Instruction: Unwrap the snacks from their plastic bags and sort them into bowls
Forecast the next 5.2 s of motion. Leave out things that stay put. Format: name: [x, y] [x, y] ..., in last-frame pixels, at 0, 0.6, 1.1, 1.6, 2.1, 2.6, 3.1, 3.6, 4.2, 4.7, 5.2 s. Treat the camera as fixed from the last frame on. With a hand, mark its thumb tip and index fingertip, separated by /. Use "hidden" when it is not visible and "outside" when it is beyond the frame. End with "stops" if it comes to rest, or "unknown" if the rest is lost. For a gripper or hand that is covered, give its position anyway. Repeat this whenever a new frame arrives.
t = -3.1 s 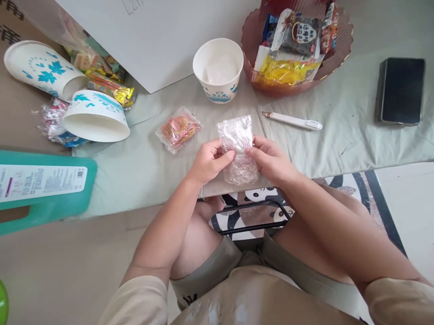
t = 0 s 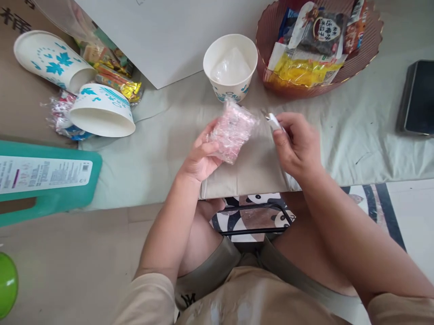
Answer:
pink snack packet: [231, 132] [236, 137] [226, 137] [224, 139] [248, 151] [249, 152] [241, 154] stops
clear plastic wrap sheet: [233, 132] [236, 137] [225, 137] [225, 139] [235, 151] [236, 150] [242, 145] [236, 157] [237, 168] [237, 167] [241, 158]
white utility knife: [275, 124] [252, 144] [278, 137] [284, 130] [299, 133] stops
left hand: [220, 143]/[224, 126] [229, 144]/[230, 138] [211, 140]/[213, 134] [219, 144]/[208, 131] [209, 142]/[202, 130] [201, 140]/[200, 128] [216, 142]/[212, 126] [207, 167]/[207, 172] [209, 189]/[207, 195] [201, 162]/[211, 152] [181, 173]/[179, 145]
right hand: [273, 131]/[267, 124] [251, 146]/[249, 144] [278, 138]/[276, 137] [282, 133]/[282, 131] [258, 151]/[249, 131] [277, 141]/[270, 144] [280, 143]/[276, 131] [290, 172]/[283, 176] [284, 177]/[270, 175] [271, 169]/[260, 161] [301, 116]/[297, 107]

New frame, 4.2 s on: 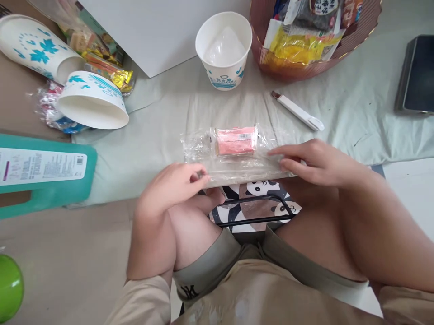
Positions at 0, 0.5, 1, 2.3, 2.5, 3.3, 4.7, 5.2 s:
pink snack packet: [235, 141] [235, 141] [235, 141] [237, 140] [240, 137] [258, 133] outside [322, 2]
clear plastic wrap sheet: [234, 153] [234, 153] [234, 144] stops
left hand: [207, 177]/[204, 184] [197, 151]/[207, 140] [177, 162]/[173, 134] [209, 129]/[211, 109] [191, 142]/[202, 116] [246, 85]/[263, 68] [221, 125]/[216, 108] [219, 125]/[214, 109]
right hand: [282, 161]/[267, 161] [268, 154]/[257, 147] [297, 96]/[293, 87] [243, 151]/[237, 128] [247, 150]/[239, 125] [250, 144]/[247, 120] [350, 21]/outside [316, 34]/[324, 27]

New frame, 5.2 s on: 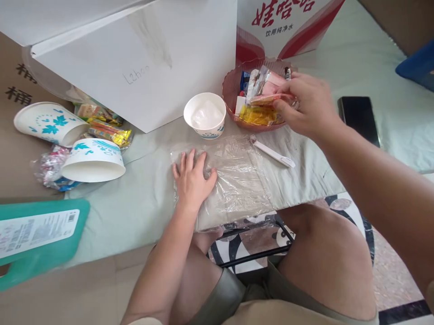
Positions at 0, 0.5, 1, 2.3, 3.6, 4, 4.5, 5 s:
clear plastic wrap sheet: [224, 181] [224, 181] [224, 181] [223, 171] [227, 182] [226, 179] [227, 179] [229, 173]
left hand: [211, 168]/[205, 154] [212, 169]/[206, 154] [211, 174]/[204, 152] [169, 171]/[169, 178] [185, 187]/[183, 193] [179, 185]/[173, 191] [180, 185]/[177, 191] [182, 171]/[180, 176]
right hand: [273, 105]/[277, 102] [289, 94]/[284, 91] [272, 207]/[257, 203] [268, 164]/[274, 165] [270, 176]/[271, 179] [271, 172]/[274, 168] [267, 172]/[270, 161] [273, 169]/[272, 158]

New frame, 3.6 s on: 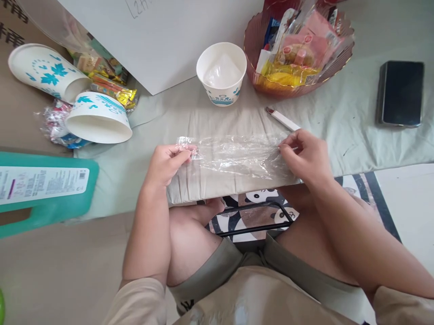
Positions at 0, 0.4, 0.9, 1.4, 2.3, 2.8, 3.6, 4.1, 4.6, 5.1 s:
clear plastic wrap sheet: [234, 155] [234, 153] [234, 154] [237, 146] [243, 148] [237, 150] [238, 162] [236, 165] [239, 161] [238, 160]
left hand: [192, 152]/[190, 159] [186, 149]/[180, 155] [186, 152]/[184, 157] [189, 137]/[187, 142] [229, 152]/[238, 133] [210, 136]/[213, 126] [205, 160]/[198, 159] [212, 147]/[209, 150] [198, 130]/[207, 149] [195, 134]/[203, 149]
right hand: [283, 149]/[284, 150] [284, 144]/[289, 140] [280, 145]/[285, 133] [288, 141]/[288, 129] [263, 159]/[252, 143] [267, 161]/[256, 149] [273, 144]/[269, 124] [275, 137]/[269, 139] [288, 126]/[282, 128] [280, 118]/[274, 122]

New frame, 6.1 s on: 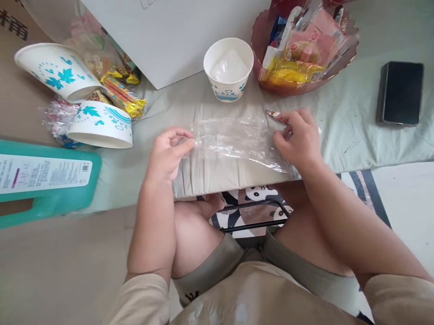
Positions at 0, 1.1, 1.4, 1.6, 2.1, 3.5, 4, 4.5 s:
clear plastic wrap sheet: [237, 144] [235, 177] [237, 141] [230, 140] [242, 144] [238, 132] [240, 134] [240, 147]
right hand: [276, 134]/[273, 121] [237, 161]/[239, 161] [246, 137]/[248, 138] [250, 135]/[249, 136] [252, 134]/[251, 139] [251, 132]/[256, 132] [248, 142]/[251, 141] [264, 134]/[259, 144]

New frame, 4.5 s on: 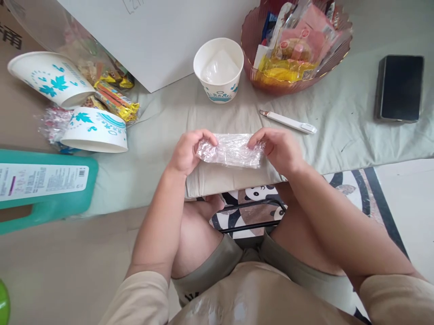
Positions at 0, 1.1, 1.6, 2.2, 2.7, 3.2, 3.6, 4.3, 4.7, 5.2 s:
clear plastic wrap sheet: [231, 150] [234, 152] [232, 147] [229, 147] [225, 146] [203, 114] [225, 60] [218, 67] [213, 71] [213, 71]
left hand: [210, 136]/[213, 144] [222, 150]/[231, 153] [222, 155]/[223, 157] [218, 153]/[221, 143] [225, 155]/[228, 143] [201, 125]/[195, 130] [213, 70]/[211, 65] [228, 69]/[230, 59] [117, 123]/[132, 149] [67, 160]/[93, 174]
right hand: [255, 137]/[251, 146] [238, 156]/[236, 154] [237, 151]/[234, 147] [235, 152]/[230, 151] [235, 151]/[231, 154] [252, 125]/[248, 127] [256, 124]/[253, 124] [238, 130]/[237, 131] [210, 156]/[211, 150] [108, 148]/[73, 120]

